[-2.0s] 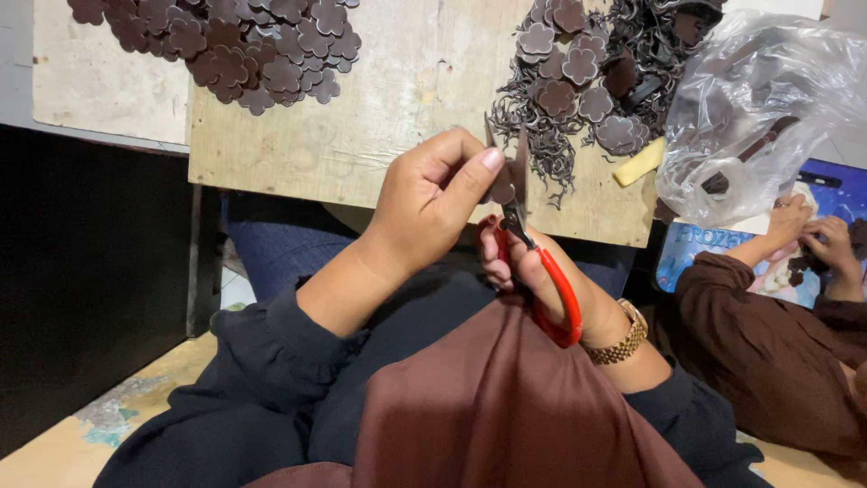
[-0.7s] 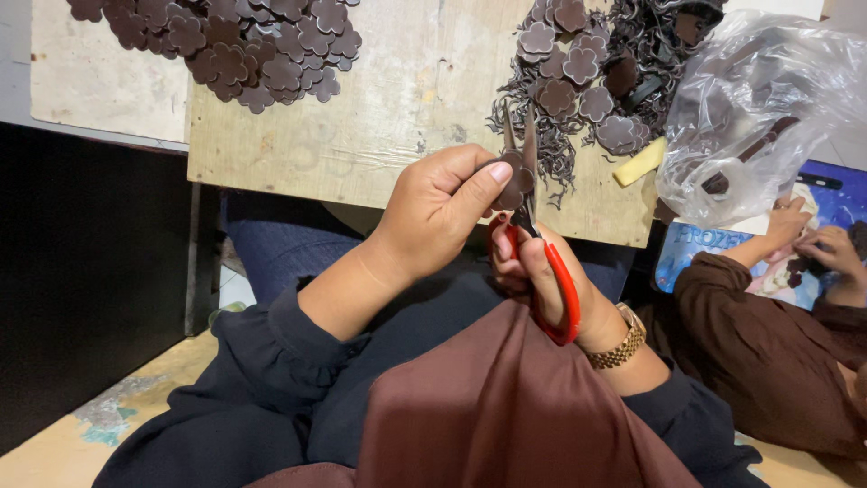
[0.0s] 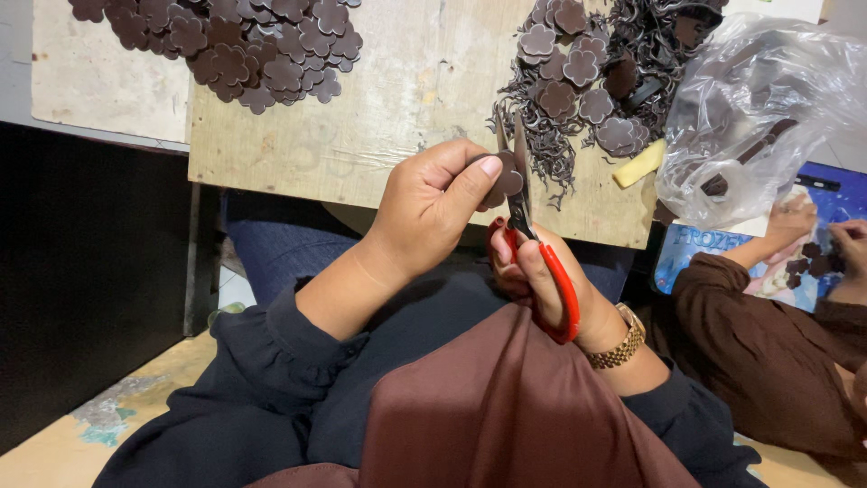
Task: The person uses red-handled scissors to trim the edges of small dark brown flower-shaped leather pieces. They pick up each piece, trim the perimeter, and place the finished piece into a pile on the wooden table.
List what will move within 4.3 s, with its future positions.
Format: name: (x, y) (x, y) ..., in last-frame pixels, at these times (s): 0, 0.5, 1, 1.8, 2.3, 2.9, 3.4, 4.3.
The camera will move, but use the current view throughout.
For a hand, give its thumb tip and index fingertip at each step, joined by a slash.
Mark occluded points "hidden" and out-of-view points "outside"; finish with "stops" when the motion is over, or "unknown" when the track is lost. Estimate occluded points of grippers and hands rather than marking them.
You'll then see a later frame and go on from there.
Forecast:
dark brown leather flower piece: (499, 179) (483, 166) (481, 150) (488, 148) (484, 154) (484, 159) (484, 158) (497, 180)
left hand: (490, 165)/(499, 183) (482, 152)/(490, 171) (481, 140)/(489, 149) (486, 158)/(488, 170) (487, 163)/(486, 179) (493, 167)/(491, 178) (488, 166)/(488, 176) (497, 186)/(492, 207)
right hand: (528, 245)/(505, 264) (520, 243)/(505, 267) (521, 236)/(507, 264) (528, 242)/(481, 245) (518, 249)/(477, 234) (521, 243)/(482, 243) (519, 239)/(497, 258) (530, 249)/(487, 252)

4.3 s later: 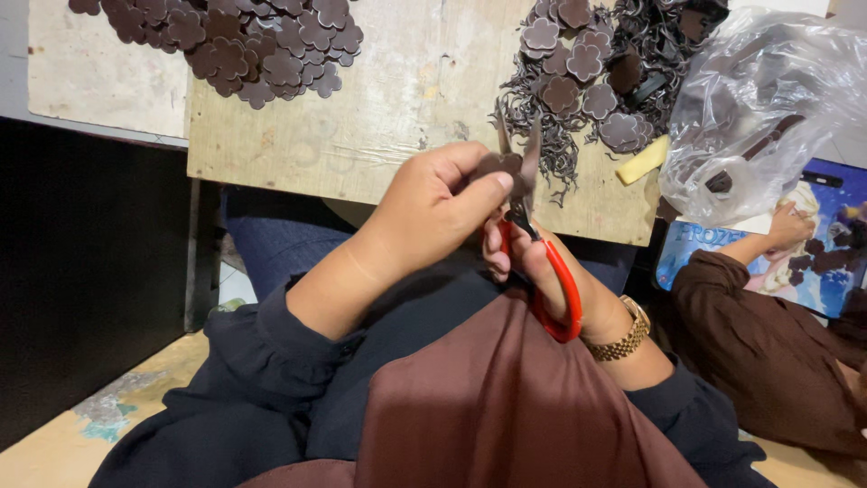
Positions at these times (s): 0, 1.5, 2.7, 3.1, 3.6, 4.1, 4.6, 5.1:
left hand: (501, 183)/(496, 204) (503, 171)/(507, 201) (502, 159)/(514, 181) (502, 153)/(513, 171) (505, 159)/(513, 176) (499, 155)/(511, 175) (494, 153)/(502, 172) (500, 157)/(501, 170)
right hand: (534, 247)/(490, 249) (537, 242)/(486, 234) (534, 236)/(492, 245) (527, 232)/(505, 252) (528, 233)/(499, 254) (528, 245)/(491, 250) (520, 237)/(499, 254) (525, 233)/(501, 254)

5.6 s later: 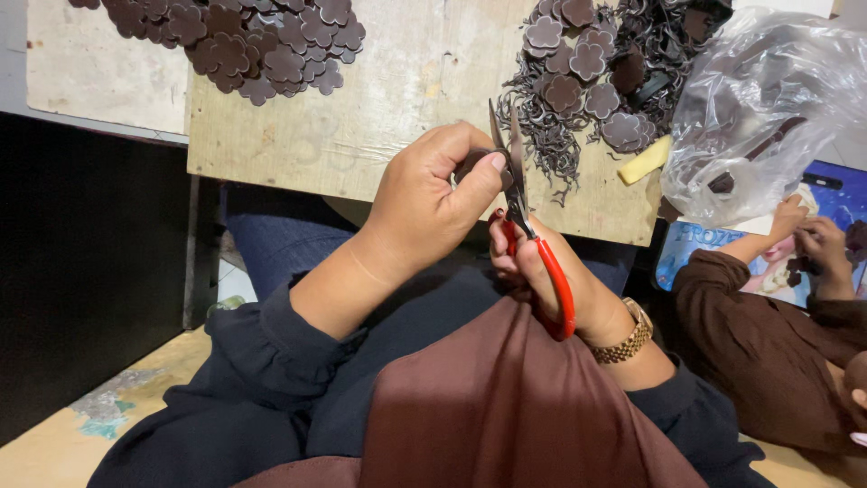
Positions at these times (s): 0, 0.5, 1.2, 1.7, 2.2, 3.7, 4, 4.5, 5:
dark brown leather flower piece: (484, 171) (477, 166) (480, 164) (475, 150) (484, 152) (482, 146) (486, 145) (479, 146) (475, 152)
left hand: (500, 163)/(496, 165) (492, 163)/(488, 173) (493, 163)/(494, 163) (483, 158)/(480, 150) (491, 165)/(484, 156) (483, 156)/(481, 140) (490, 154)/(482, 139) (484, 156)/(477, 138) (480, 167)/(458, 125)

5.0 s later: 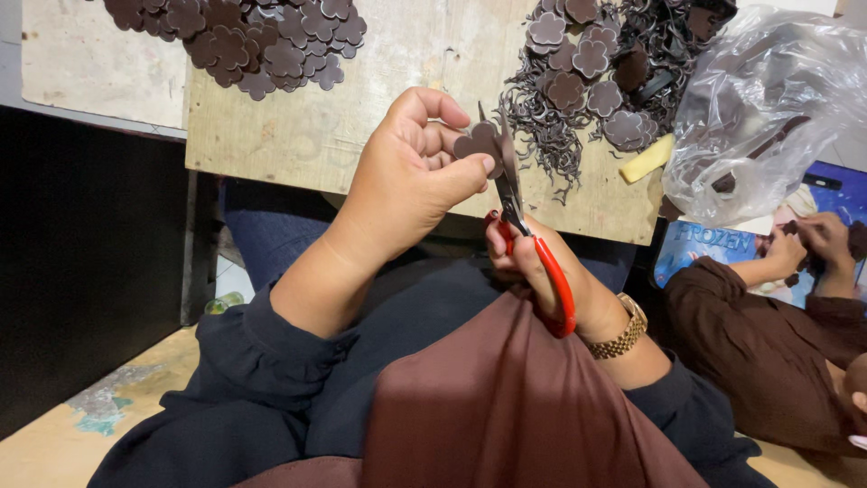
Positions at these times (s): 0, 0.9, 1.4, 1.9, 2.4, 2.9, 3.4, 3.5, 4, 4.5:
dark brown leather flower piece: (480, 149) (488, 147) (498, 161) (501, 168) (506, 167) (505, 166) (490, 159) (485, 158) (469, 147) (471, 151)
left hand: (484, 164)/(462, 121) (490, 154)/(470, 127) (502, 165)/(495, 156) (499, 171)/(496, 164) (506, 167)/(500, 166) (505, 166)/(495, 164) (493, 152)/(482, 156) (487, 154)/(477, 158) (476, 150)/(478, 142) (478, 162)/(462, 135)
right hand: (520, 241)/(499, 258) (523, 237)/(500, 254) (532, 248)/(489, 250) (530, 236)/(484, 242) (531, 230)/(492, 248) (533, 230)/(503, 252) (528, 230)/(507, 254) (524, 229)/(507, 255) (524, 228)/(493, 241) (517, 241)/(477, 237)

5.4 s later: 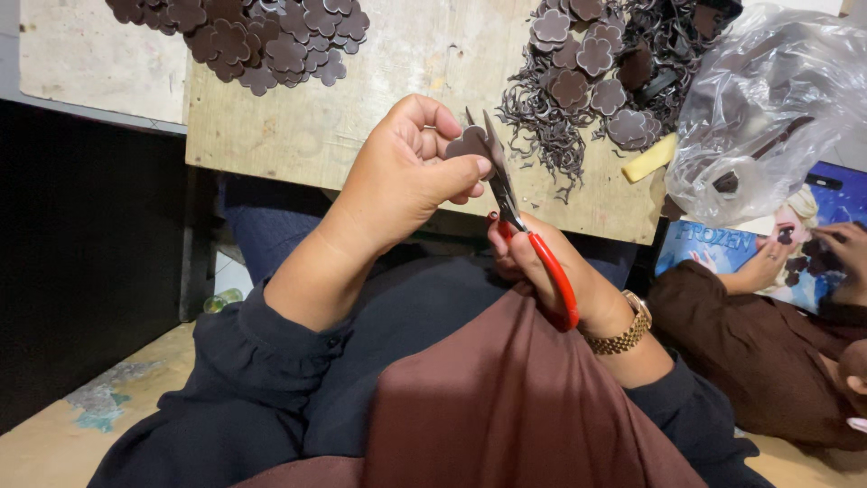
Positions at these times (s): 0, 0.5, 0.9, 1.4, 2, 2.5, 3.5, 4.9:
red-handled scissors: (512, 217) (517, 214) (525, 209) (533, 212) (532, 214) (532, 214) (538, 210) (526, 211)
dark brown leather flower piece: (470, 150) (480, 146) (488, 142) (505, 154) (512, 165) (511, 163) (525, 163) (489, 153)
left hand: (478, 162)/(455, 134) (485, 152)/(476, 141) (495, 149)/(492, 141) (507, 159)/(501, 153) (513, 172)/(505, 171) (515, 169)/(511, 165) (519, 159)/(510, 157) (489, 143)/(480, 139)
right hand: (513, 235)/(499, 256) (522, 235)/(502, 254) (529, 230)/(506, 250) (544, 236)/(509, 250) (548, 242)/(495, 238) (543, 235)/(498, 246) (544, 226)/(503, 243) (528, 231)/(513, 254)

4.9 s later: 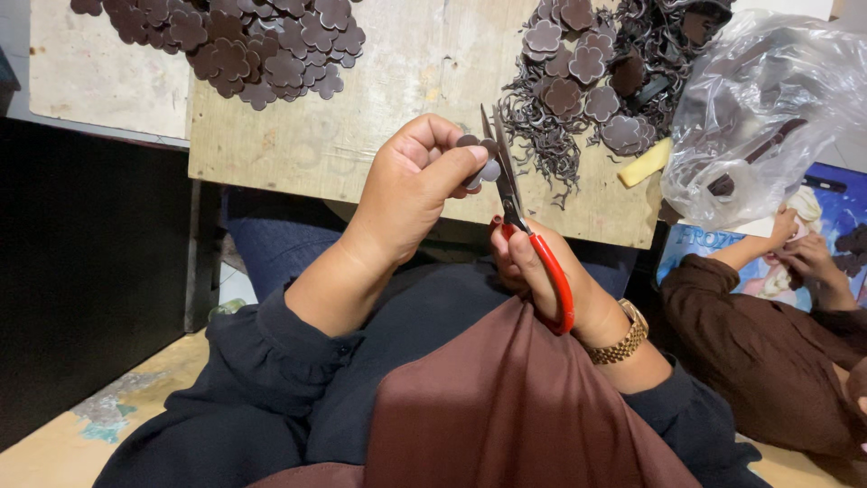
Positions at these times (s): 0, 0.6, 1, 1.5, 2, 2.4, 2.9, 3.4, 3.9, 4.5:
red-handled scissors: (515, 217) (521, 210) (583, 186) (587, 182) (655, 139) (650, 137) (677, 130) (679, 128) stops
dark brown leather flower piece: (477, 161) (464, 152) (354, 101) hidden hidden hidden hidden hidden hidden hidden
dark brown leather flower piece: (562, 96) (562, 96) (562, 96) (562, 96) (562, 96) (562, 96) (562, 96) (562, 96) (568, 99) (551, 71)
left hand: (477, 151)/(468, 148) (468, 147)/(464, 144) (357, 88)/(355, 74) (352, 59)/outside (500, 142)/(451, 42) (552, 143)/(530, 40) (590, 101)/(597, 58) (588, 100)/(595, 62) (587, 79)/(590, 66) (565, 62)/(569, 28)
right hand: (516, 236)/(504, 260) (518, 220)/(505, 251) (568, 192)/(553, 208) (562, 189)/(557, 211) (620, 118)/(626, 138) (624, 109)/(623, 131) (640, 113)/(630, 134) (648, 108)/(632, 135) (647, 109)/(634, 133) (644, 106)/(634, 126)

